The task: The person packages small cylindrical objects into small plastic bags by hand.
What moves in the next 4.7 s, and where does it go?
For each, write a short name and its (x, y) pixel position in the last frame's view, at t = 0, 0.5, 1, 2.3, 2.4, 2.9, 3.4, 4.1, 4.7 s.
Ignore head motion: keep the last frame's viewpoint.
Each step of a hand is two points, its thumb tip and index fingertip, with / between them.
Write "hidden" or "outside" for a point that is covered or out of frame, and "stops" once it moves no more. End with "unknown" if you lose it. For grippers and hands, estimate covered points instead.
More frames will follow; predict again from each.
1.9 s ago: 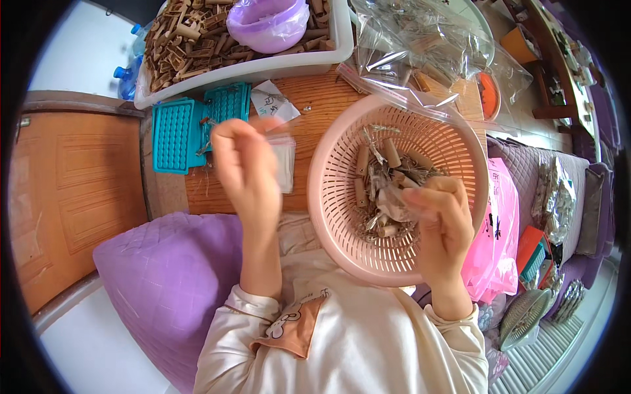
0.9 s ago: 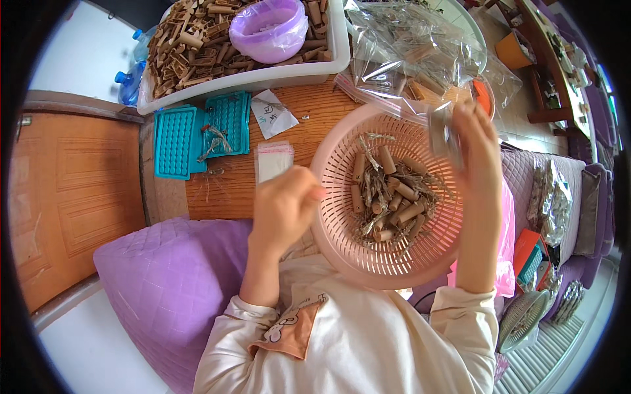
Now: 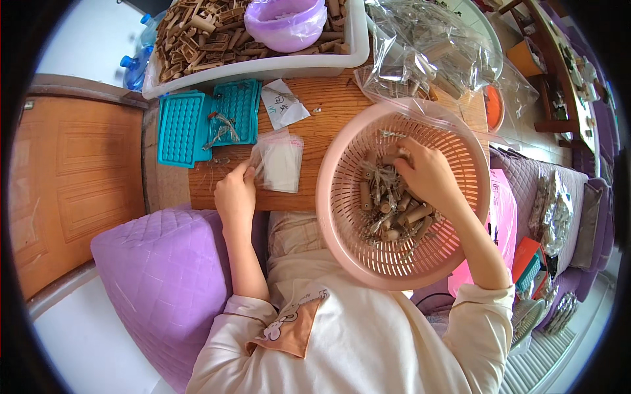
small clear plastic bag: (266, 158) (361, 249) (409, 236) (393, 209) (391, 209) (393, 207) (389, 215) (386, 214) (376, 224)
brown cylinder with tassel: hidden (417, 174) (402, 182) (419, 189) (424, 189) (423, 190) (413, 211) (416, 199) (407, 211)
left hand: (250, 170)/(248, 164) (355, 250)/(366, 214) (381, 239)/(377, 230) (373, 225)/(364, 191) (372, 224)/(363, 190) (374, 228)/(367, 192) (385, 242)/(377, 188) (380, 226)/(373, 187) (385, 238)/(380, 192)
right hand: (401, 161)/(400, 149) (423, 187)/(429, 178) (399, 199)/(413, 181) (428, 204)/(435, 177) (435, 202)/(444, 174) (434, 204)/(446, 181) (418, 220)/(425, 199) (422, 219)/(435, 192) (419, 236)/(421, 228)

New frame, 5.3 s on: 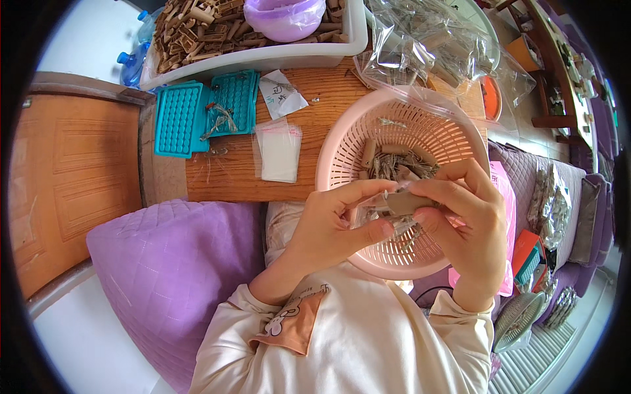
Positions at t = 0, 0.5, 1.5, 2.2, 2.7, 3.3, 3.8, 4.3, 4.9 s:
small clear plastic bag: (383, 211) (379, 208) hidden (397, 192) (439, 205) hidden hidden hidden hidden
brown cylinder with tassel: (406, 202) (374, 204) hidden (400, 201) (443, 208) hidden hidden hidden hidden
left hand: (392, 232)/(389, 187) (389, 217)/(388, 182) (378, 190)/(395, 179) (360, 165)/(357, 158) (394, 186)/(390, 180) unknown
right hand: (419, 213)/(423, 190) (391, 234)/(395, 198) (392, 203)/(387, 173) (427, 186)/(409, 166) (477, 170)/(467, 182) (464, 66)/(462, 47) (371, 156)/(389, 154) (391, 155)/(381, 139) (404, 173)/(407, 178)

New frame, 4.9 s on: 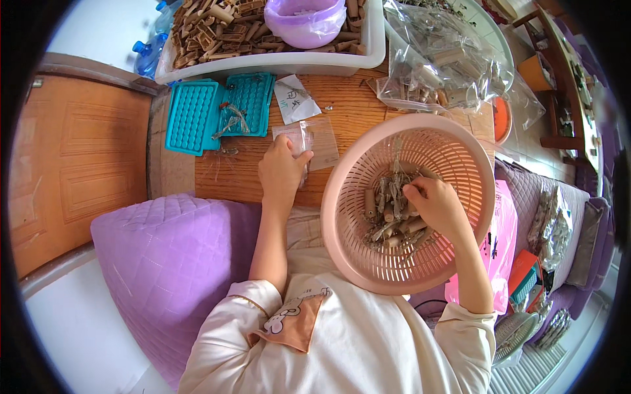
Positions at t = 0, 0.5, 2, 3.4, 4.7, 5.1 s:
small clear plastic bag: (312, 144) (296, 131) (389, 197) (391, 216) (386, 233) (396, 225)
brown cylinder with tassel: hidden hidden (394, 201) (401, 212) hidden hidden
left hand: (309, 154)/(289, 148) (299, 151)/(291, 150) (379, 212)/(370, 196) (387, 236)/(386, 196) (380, 197)/(384, 192) (390, 216)/(387, 205)
right hand: (410, 188)/(413, 192) (418, 194)/(412, 188) (406, 217)/(403, 192) (422, 223)/(421, 198) (399, 227)/(390, 207) (405, 218)/(400, 204)

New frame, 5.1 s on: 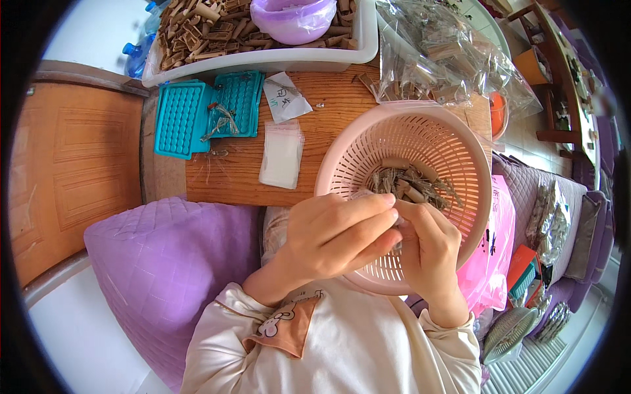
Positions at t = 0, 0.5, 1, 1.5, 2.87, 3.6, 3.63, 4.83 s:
large clear zip bag of packets: (447, 57) (447, 57) (447, 57) (447, 57) (475, 12) (468, 44) (468, 46) (455, 59)
small clear plastic bag: (392, 229) (400, 232) (407, 235) (437, 252) hidden hidden hidden hidden
brown cylinder with tassel: hidden hidden (404, 242) (433, 259) hidden hidden hidden hidden
left hand: (386, 220)/(383, 209) (374, 213)/(387, 206) (376, 208)/(386, 195) (399, 224)/(409, 227) outside (419, 63)/(421, 55) (416, 67)/(419, 58) (258, 158)/(256, 159)
right hand: (402, 220)/(396, 206) (398, 232)/(392, 207) (438, 224)/(418, 208) (459, 215)/(455, 237) (505, 16)/outside (462, 56)/(442, 30) (452, 59)/(433, 32) (441, 212)/(432, 194)

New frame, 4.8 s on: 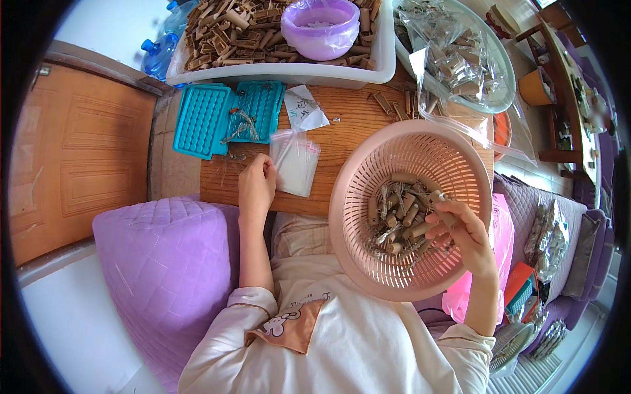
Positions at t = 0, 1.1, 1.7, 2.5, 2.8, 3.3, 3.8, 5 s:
small clear plastic bag: (286, 153) (297, 159) (343, 208) (411, 232) (390, 224) (380, 191) (379, 204) (388, 208)
brown cylinder with tassel: (444, 208) (427, 199) (445, 188) (424, 197) (406, 209) (427, 198) (422, 185) (410, 202)
left hand: (273, 166)/(270, 167) (281, 167)/(283, 145) (331, 225)/(330, 209) (407, 238)/(407, 219) (388, 215)/(387, 199) (364, 205)/(361, 188) (370, 220)/(368, 199) (372, 224)/(367, 193)
right hand: (445, 223)/(436, 206) (434, 207)/(429, 203) (452, 196)/(452, 175) (421, 211)/(433, 180) (407, 223)/(403, 197) (433, 211)/(443, 198) (432, 199)/(439, 184) (414, 216)/(424, 199)

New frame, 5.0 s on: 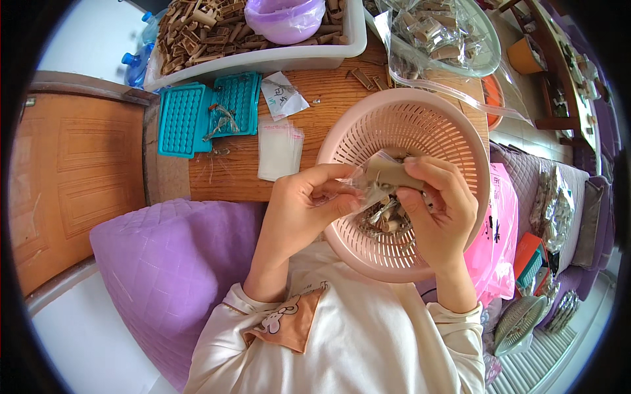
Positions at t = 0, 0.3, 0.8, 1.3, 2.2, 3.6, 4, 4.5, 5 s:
small clear plastic bag: (373, 182) (382, 209) (383, 215) (386, 217) (386, 209) (412, 150) stops
brown cylinder with tassel: (394, 173) (384, 195) (384, 201) (385, 205) (385, 215) (412, 150) stops
small clear plastic bag: hidden hidden hidden hidden hidden (272, 149) (264, 142) (255, 145) (257, 158)
brown cylinder with tassel: hidden hidden hidden hidden hidden hidden hidden (383, 183) (428, 173)
left hand: (358, 202)/(350, 170) (371, 213)/(368, 178) (382, 210)/(379, 175) (390, 204)/(384, 170) (322, 139)/(329, 140) (270, 156)/(258, 157) (258, 156)/(254, 157) (255, 161)/(249, 159) (249, 163)/(253, 158)
right hand: (402, 188)/(409, 168) (398, 198)/(399, 179) (386, 206)/(391, 191) (390, 212)/(396, 192) (405, 216)/(403, 202) (413, 190)/(407, 171) (403, 191)/(394, 176) (387, 193)/(381, 179) (439, 175)/(430, 153)

